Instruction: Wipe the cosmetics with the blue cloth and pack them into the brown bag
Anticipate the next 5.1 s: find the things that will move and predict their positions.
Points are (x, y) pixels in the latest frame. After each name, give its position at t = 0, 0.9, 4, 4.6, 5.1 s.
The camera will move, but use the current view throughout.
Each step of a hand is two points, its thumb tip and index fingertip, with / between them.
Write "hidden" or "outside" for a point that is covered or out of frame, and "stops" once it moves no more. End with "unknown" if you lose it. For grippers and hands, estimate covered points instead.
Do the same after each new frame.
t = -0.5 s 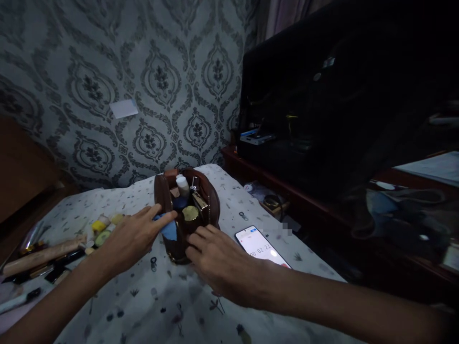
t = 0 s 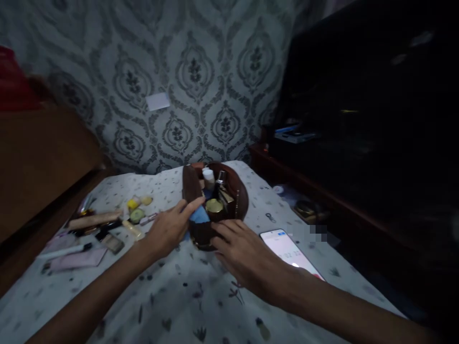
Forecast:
blue cloth: (199, 216) hidden (102, 196) hidden hidden
left hand: (182, 219)/(199, 201) (88, 216)/(94, 211) (112, 197)/(107, 195) (153, 206)/(154, 202) (157, 197)/(155, 199)
right hand: (218, 248)/(215, 249) (190, 245)/(187, 240) (163, 270)/(154, 277) (161, 273)/(156, 279) (160, 277)/(162, 281)

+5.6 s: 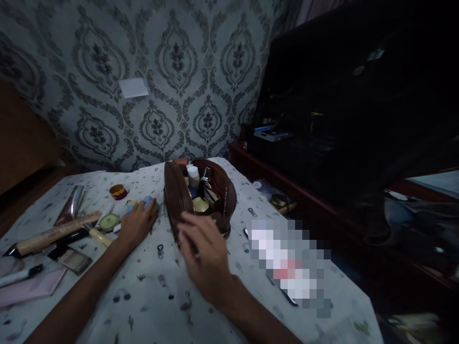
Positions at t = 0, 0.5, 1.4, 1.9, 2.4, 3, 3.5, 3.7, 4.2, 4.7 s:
blue cloth: (141, 204) (145, 205) (133, 243) (140, 260) (133, 263) (124, 266) (118, 269) (118, 268) (122, 267) (119, 269)
small jar with yellow lid: (150, 211) (153, 212) (149, 240) (140, 270) (136, 281) (137, 273) (139, 269) (141, 265) (138, 266) (134, 275)
left hand: (154, 211)/(153, 200) (155, 213)/(151, 201) (148, 245)/(143, 224) (140, 269)/(144, 255) unknown
right hand: (181, 238)/(172, 232) (215, 250)/(203, 237) (160, 261)/(158, 242) (134, 272)/(142, 266) (124, 302)/(127, 274) (120, 290)/(134, 273) (124, 293)/(136, 265) (124, 292)/(139, 262) (125, 289)/(138, 265) (119, 303)/(126, 268)

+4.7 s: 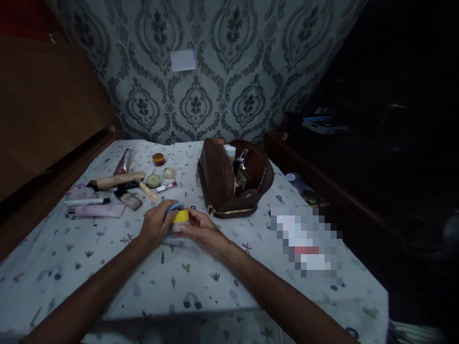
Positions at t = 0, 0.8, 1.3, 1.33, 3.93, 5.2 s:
blue cloth: (173, 210) (188, 219) (241, 223) (241, 223) (240, 227) (211, 223)
small jar with yellow lid: (180, 219) (216, 209) (252, 178) (251, 180) (240, 189) (240, 193)
left hand: (176, 211)/(179, 207) (200, 220)/(198, 202) (241, 223)/(244, 203) (239, 225)/(244, 204) (236, 229)/(244, 203) (210, 226)/(216, 210)
right hand: (181, 227)/(178, 211) (222, 211)/(218, 196) (248, 184)/(248, 172) (247, 187)/(246, 175) (246, 192)/(246, 194) (259, 194)/(252, 201)

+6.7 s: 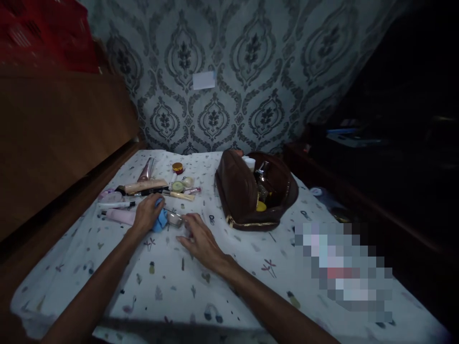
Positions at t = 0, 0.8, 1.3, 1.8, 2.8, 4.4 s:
blue cloth: (161, 220) (181, 224) (185, 223) (188, 222) (202, 228) (198, 240)
foundation bottle with black cap: (173, 219) (193, 226) (195, 229) (194, 224) (207, 205) (208, 210)
left hand: (164, 200)/(164, 202) (183, 205)/(181, 210) (188, 199)/(184, 208) (184, 201)/(186, 197) (201, 220)/(201, 217) (205, 224)/(205, 214)
right hand: (179, 239)/(178, 219) (186, 237)/(189, 225) (187, 240)/(201, 237) (191, 228)/(188, 210) (210, 206)/(203, 204) (211, 209)/(206, 201)

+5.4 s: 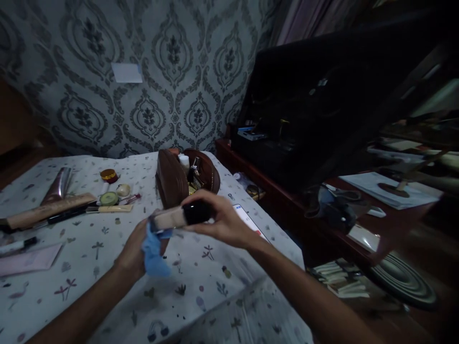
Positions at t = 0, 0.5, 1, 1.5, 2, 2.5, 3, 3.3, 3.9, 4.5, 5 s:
blue cloth: (177, 245) (198, 240) (197, 241) (196, 241) (196, 242) (195, 242) (195, 241) (195, 242) (195, 240) (193, 243) (151, 273)
brown cosmetics bag: (186, 177) (186, 177) (186, 177) (186, 177) (186, 177) (186, 177) (183, 185) (185, 185) stops
foundation bottle with black cap: (179, 217) (207, 182) (203, 184) stops
right hand: (182, 228)/(183, 205) (207, 187)/(202, 176) (205, 191)/(200, 180) (207, 193)/(200, 183) (200, 190)/(196, 182) (207, 183)/(202, 179) (208, 181)/(198, 163) (206, 183)/(208, 162) (207, 183)/(208, 167) (204, 174)/(211, 158) (142, 225)/(140, 223)

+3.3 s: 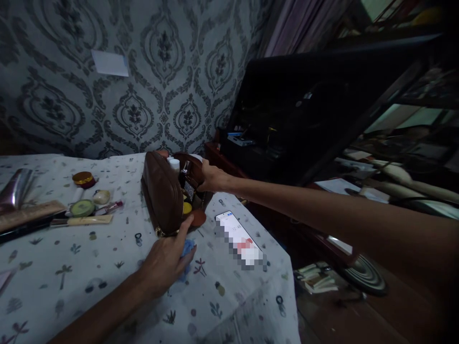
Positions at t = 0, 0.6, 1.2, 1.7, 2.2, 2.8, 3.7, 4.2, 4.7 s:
blue cloth: (186, 258) (186, 255) (184, 259) (134, 302) outside outside hidden hidden (66, 261)
left hand: (190, 244)/(190, 218) (190, 245)/(190, 215) (191, 243)/(190, 215) (144, 278)/(144, 281) outside outside/(241, 335) (35, 244)/(55, 225) (58, 234)/(64, 227) (83, 236)/(85, 234)
right hand: (199, 190)/(200, 166) (199, 189)/(201, 173) (197, 180)/(204, 163) (124, 244)/(121, 241) (83, 267)/(83, 272) (82, 271)/(85, 271) (104, 239)/(104, 242) (104, 238)/(108, 236) (97, 246)/(100, 234)

